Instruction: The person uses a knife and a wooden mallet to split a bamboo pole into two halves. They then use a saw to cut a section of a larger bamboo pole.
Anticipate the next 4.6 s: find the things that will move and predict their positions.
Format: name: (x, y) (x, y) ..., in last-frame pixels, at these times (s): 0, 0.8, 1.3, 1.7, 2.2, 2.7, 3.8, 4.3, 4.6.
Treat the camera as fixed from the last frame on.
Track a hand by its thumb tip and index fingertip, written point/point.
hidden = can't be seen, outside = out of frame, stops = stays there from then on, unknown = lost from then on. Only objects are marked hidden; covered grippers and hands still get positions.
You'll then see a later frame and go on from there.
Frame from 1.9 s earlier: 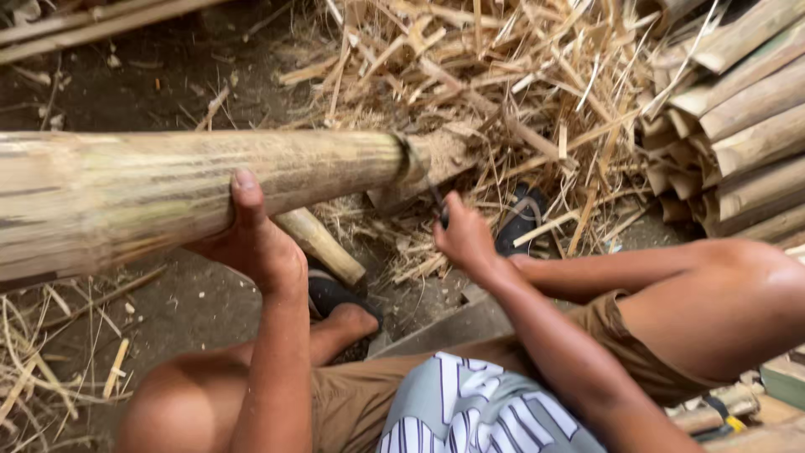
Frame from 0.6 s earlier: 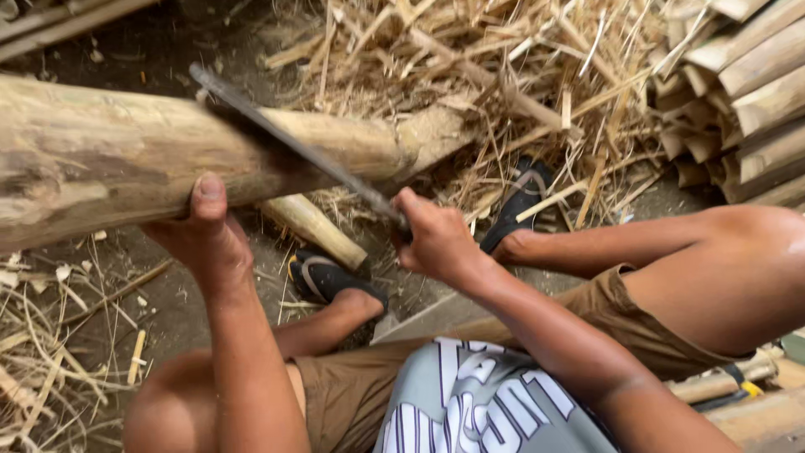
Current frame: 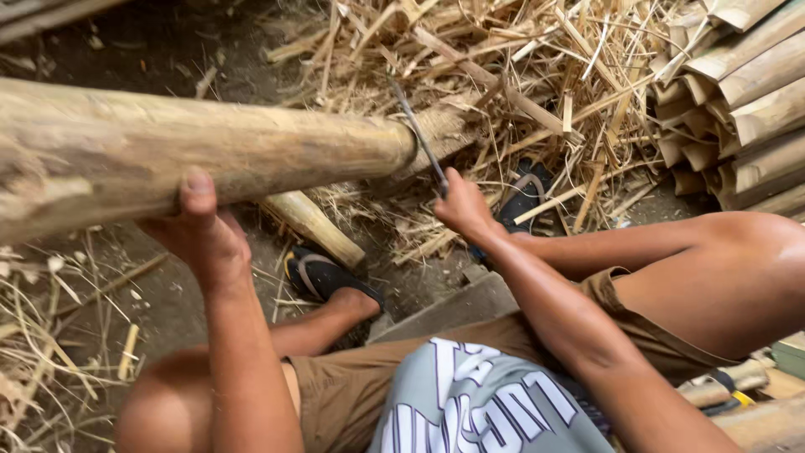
thick bamboo pole: (201, 154) (195, 158) (180, 171) (172, 177) (178, 160) (171, 165) (181, 155) (187, 154) (189, 150)
long dark-handled knife: (421, 138) (372, 163) (404, 158) (362, 160) (369, 173) (301, 175) (387, 129) (406, 139) (435, 154)
left hand: (198, 179)/(124, 157) (198, 177)/(121, 177) (194, 177)/(118, 192) (182, 172)/(114, 195) (198, 191)/(109, 153) (181, 192)/(95, 168) (204, 175)/(111, 168) (209, 175)/(118, 168) (200, 169)/(111, 162)
right hand: (438, 195)/(445, 178) (410, 213)/(411, 196) (413, 204)/(418, 189) (402, 210)/(405, 192) (398, 225)/(400, 204) (392, 245)/(390, 224) (420, 199)/(425, 186) (433, 197)/(439, 185) (453, 199)/(457, 187)

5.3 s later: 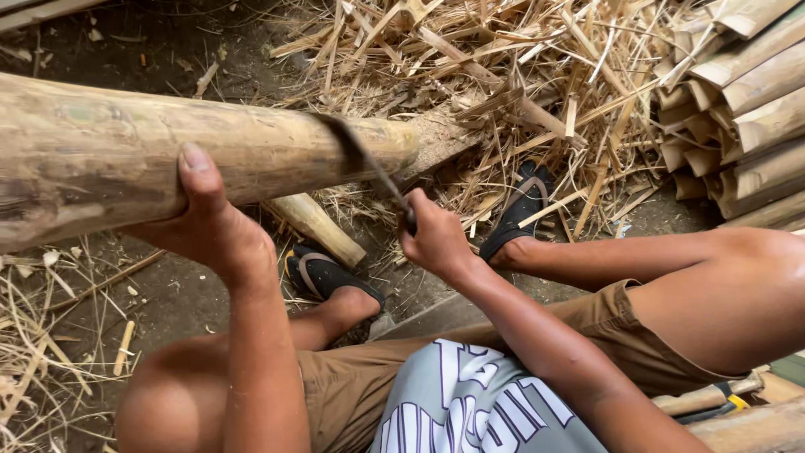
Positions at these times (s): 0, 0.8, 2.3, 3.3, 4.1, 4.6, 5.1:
thick bamboo pole: (201, 154) (193, 142) (201, 136) (191, 147) (192, 148) (189, 161) (176, 159)
long dark-handled knife: (376, 170) (394, 143) (421, 160) (303, 156) (389, 175) (404, 169) (402, 163)
left hand: (194, 165)/(94, 177) (221, 165)/(128, 158) (201, 156)/(111, 143) (212, 193)/(152, 154) (206, 187)/(113, 148) (212, 205)/(130, 139) (226, 248)/(141, 131)
right hand: (406, 224)/(414, 211) (429, 216)/(436, 208) (439, 219)/(445, 211) (400, 237)/(402, 223) (410, 227)/(418, 208) (419, 224)/(428, 213) (423, 211)/(428, 197)

